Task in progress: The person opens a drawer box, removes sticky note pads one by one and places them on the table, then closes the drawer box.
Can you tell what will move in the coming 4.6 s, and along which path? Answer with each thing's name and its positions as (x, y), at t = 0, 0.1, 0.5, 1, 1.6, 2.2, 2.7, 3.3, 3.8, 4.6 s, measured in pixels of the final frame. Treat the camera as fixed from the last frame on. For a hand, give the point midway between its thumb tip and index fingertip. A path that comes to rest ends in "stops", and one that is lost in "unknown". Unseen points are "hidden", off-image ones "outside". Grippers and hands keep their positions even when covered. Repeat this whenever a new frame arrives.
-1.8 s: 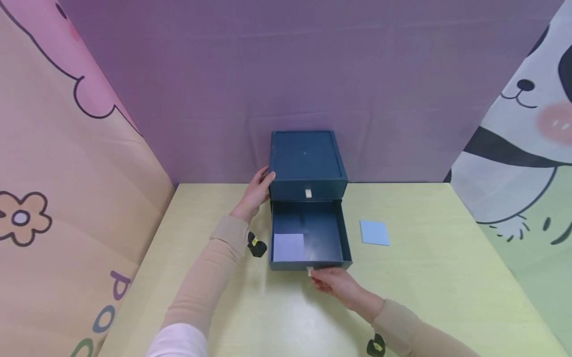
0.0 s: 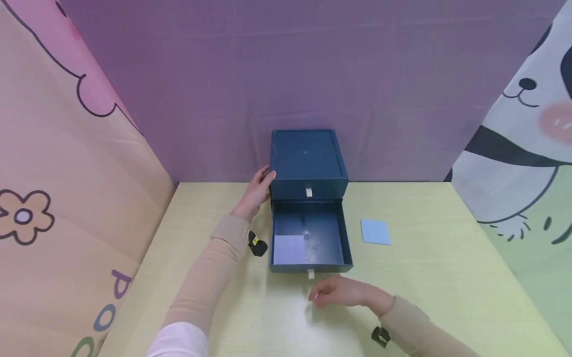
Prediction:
right hand: (313, 300) (313, 298) (310, 270) (301, 245) (289, 220) (283, 222) (284, 232) (294, 243) stops

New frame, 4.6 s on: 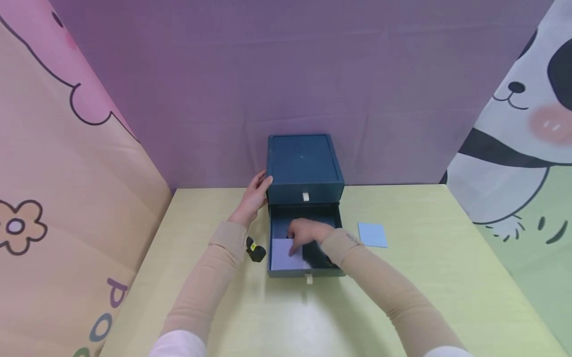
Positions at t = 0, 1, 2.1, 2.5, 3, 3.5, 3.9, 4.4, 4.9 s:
purple sticky note pad: (287, 254) (286, 248) (288, 238) (292, 236) (300, 236) (310, 237) (318, 239) (325, 239) (340, 238)
right hand: (292, 249) (294, 236) (296, 227) (299, 226) (306, 225) (314, 224) (323, 225) (330, 226) (345, 227)

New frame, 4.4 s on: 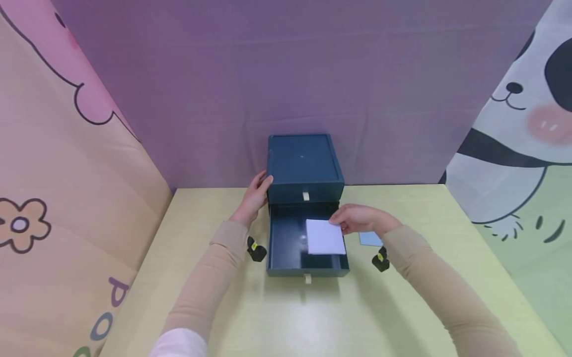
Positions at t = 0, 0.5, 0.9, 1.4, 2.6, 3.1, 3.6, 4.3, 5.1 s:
purple sticky note pad: (325, 237) (340, 237) (361, 237) (372, 251) (377, 269) (377, 265) stops
right hand: (330, 225) (344, 225) (365, 227) (377, 244) (381, 261) (383, 256) (385, 255) stops

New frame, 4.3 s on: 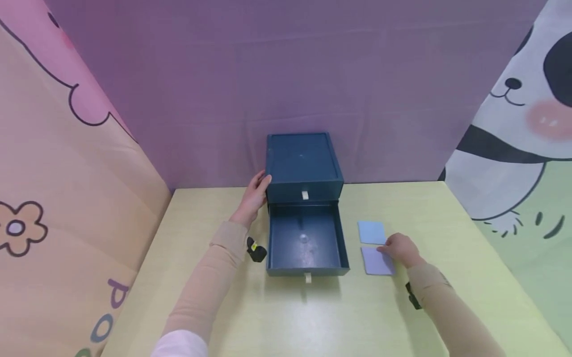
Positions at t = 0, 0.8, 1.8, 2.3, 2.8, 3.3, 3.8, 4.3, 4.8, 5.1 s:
right hand: (385, 251) (385, 250) (384, 250) (383, 243) (377, 231) (356, 226) (328, 259) (318, 290) (316, 286) (312, 285)

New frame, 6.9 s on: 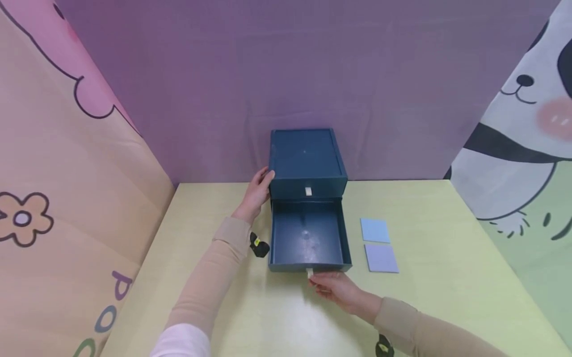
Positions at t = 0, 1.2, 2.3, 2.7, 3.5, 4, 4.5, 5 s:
dark blue drawer with white pull tab: (309, 240) (311, 236) (311, 231) (310, 229) (309, 228) stops
right hand: (312, 279) (313, 272) (312, 261) (311, 258) (308, 256) (311, 254) (312, 253) (312, 249)

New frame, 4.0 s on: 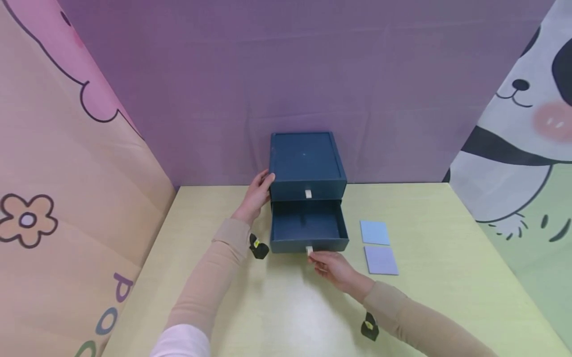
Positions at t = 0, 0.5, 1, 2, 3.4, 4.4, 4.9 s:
dark blue drawer with white pull tab: (309, 228) (309, 228) (309, 225) (308, 223) (308, 219) stops
right hand: (311, 255) (312, 254) (312, 250) (310, 246) (309, 238) (307, 232) (308, 230)

